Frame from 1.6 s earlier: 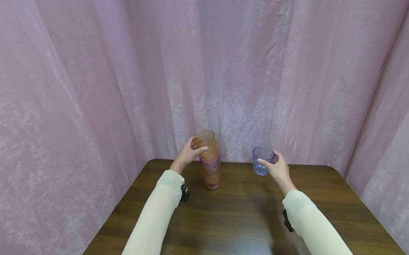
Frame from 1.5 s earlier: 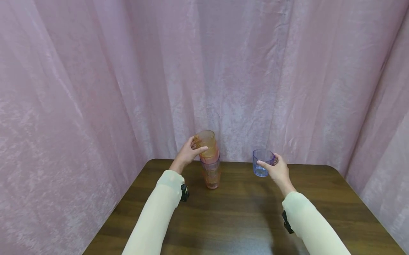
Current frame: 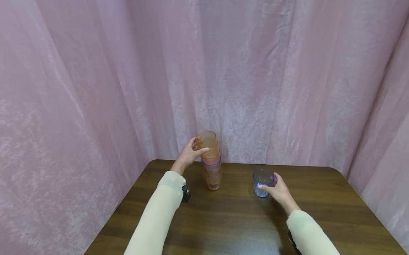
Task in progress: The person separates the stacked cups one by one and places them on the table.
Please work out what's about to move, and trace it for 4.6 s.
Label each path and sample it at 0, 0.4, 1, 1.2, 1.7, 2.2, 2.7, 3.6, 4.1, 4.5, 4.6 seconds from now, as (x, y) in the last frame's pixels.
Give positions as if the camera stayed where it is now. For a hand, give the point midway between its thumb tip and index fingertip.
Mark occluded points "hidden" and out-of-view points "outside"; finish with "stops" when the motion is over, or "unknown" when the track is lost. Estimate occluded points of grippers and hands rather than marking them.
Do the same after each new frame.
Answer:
yellow transparent cup: (208, 145) (208, 145) (208, 145) (208, 145) (208, 145) (208, 145) (208, 145) (207, 143) (208, 136) (215, 131) (218, 130)
right hand: (265, 178) (267, 172) (266, 161) unknown

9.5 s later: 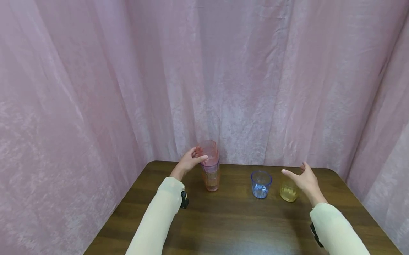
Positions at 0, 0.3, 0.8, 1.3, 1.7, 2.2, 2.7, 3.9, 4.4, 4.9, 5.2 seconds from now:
pink transparent cup: (208, 153) (208, 153) (208, 153) (208, 153) (208, 153) (208, 153) (209, 152) (209, 150) (210, 145) (217, 142) (224, 141)
right hand: (291, 165) (284, 159) (269, 149) (248, 145) (234, 145) (220, 146) (211, 146) (209, 144) (211, 139) (218, 135) (226, 135)

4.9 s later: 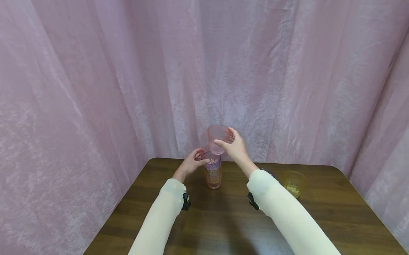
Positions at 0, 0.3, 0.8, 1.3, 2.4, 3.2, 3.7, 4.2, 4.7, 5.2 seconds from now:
pink transparent cup: (219, 140) (226, 139) (240, 147) (253, 161) (270, 190) (270, 202) (270, 204) stops
right hand: (220, 133) (228, 132) (242, 140) (256, 156) (272, 184) (269, 194) (268, 195) stops

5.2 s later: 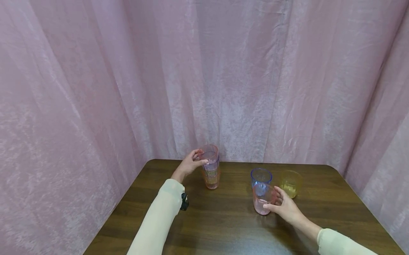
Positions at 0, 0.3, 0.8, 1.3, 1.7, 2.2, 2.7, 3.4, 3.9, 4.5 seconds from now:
pink transparent cup: (265, 200) (264, 200) (253, 192) (253, 192) (253, 192) (253, 192) (253, 192) (253, 192) (253, 192) hidden
pink transparent cup: (210, 157) (210, 157) (210, 157) (210, 157) (210, 157) (210, 157) (210, 157) (209, 156) (210, 155) (211, 148)
right hand: (267, 196) (269, 190) (269, 181) (259, 171) (247, 165) (233, 156) (220, 153) (211, 151) (210, 149) (213, 141)

